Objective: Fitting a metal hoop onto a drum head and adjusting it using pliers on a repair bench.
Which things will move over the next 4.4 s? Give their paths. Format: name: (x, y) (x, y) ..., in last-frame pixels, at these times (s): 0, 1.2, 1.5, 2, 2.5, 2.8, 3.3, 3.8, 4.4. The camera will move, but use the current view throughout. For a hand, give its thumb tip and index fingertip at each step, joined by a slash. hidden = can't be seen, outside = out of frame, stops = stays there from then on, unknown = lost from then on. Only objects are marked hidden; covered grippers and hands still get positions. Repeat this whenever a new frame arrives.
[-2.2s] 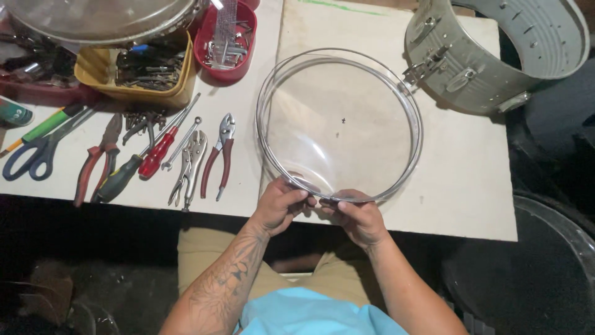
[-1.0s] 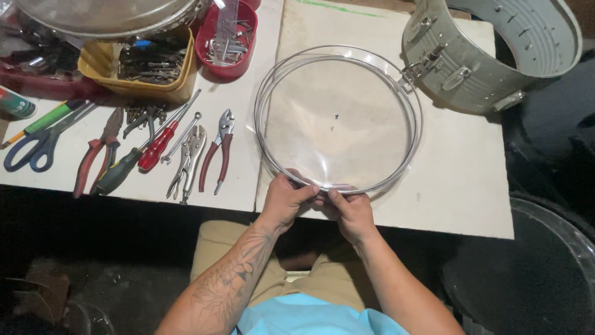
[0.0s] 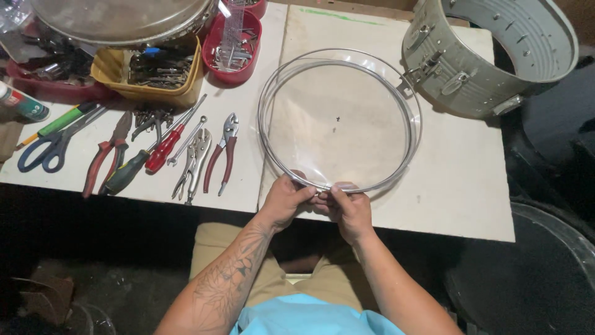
silver locking pliers: (194, 163) (194, 163) (194, 163) (194, 163) (194, 159) (194, 157) (186, 156) (181, 178) (294, 244)
left hand: (318, 186)/(309, 182) (316, 188)/(312, 181) (317, 189)/(312, 180) (310, 186)/(307, 180) (212, 179)/(195, 166) (201, 183)/(194, 162) (189, 169)/(177, 164) (202, 201)/(196, 180) (298, 270)/(303, 217)

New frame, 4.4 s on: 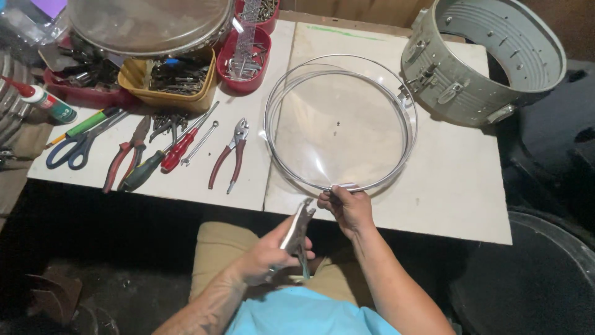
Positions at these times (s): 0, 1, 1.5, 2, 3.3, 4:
silver locking pliers: (296, 237) (310, 215) (311, 212) stops
left hand: (298, 262)/(304, 214) (311, 242)/(314, 200) (313, 233)/(314, 197) (311, 232)/(315, 196) (316, 217)/(315, 203) (313, 217)/(314, 203)

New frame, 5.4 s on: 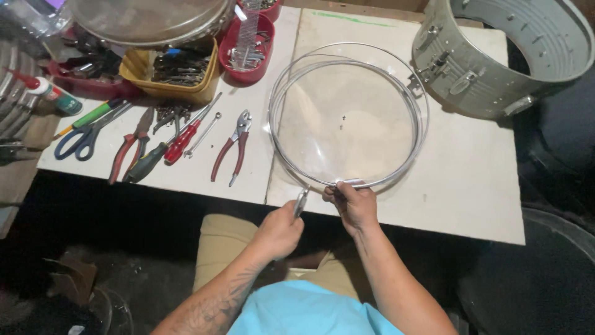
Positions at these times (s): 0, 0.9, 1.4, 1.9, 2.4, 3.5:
clear drum head with metal hoop: (348, 116) (349, 117) (349, 120) (349, 129) (344, 134) (339, 133)
silver locking pliers: (298, 207) (202, 158) stops
slip-joint pliers with dark red handles: (235, 145) (237, 146) (244, 170) (301, 225) stops
left hand: (299, 220)/(297, 204) (248, 168)/(232, 155) (260, 189)/(250, 200) (296, 251)/(306, 239) (295, 247)/(308, 235) (289, 240)/(304, 234)
right hand: (335, 182)/(336, 183) (337, 181)/(337, 183) (337, 186)/(341, 188) (334, 194)/(339, 199) (331, 199)/(333, 204) (324, 200)/(326, 204)

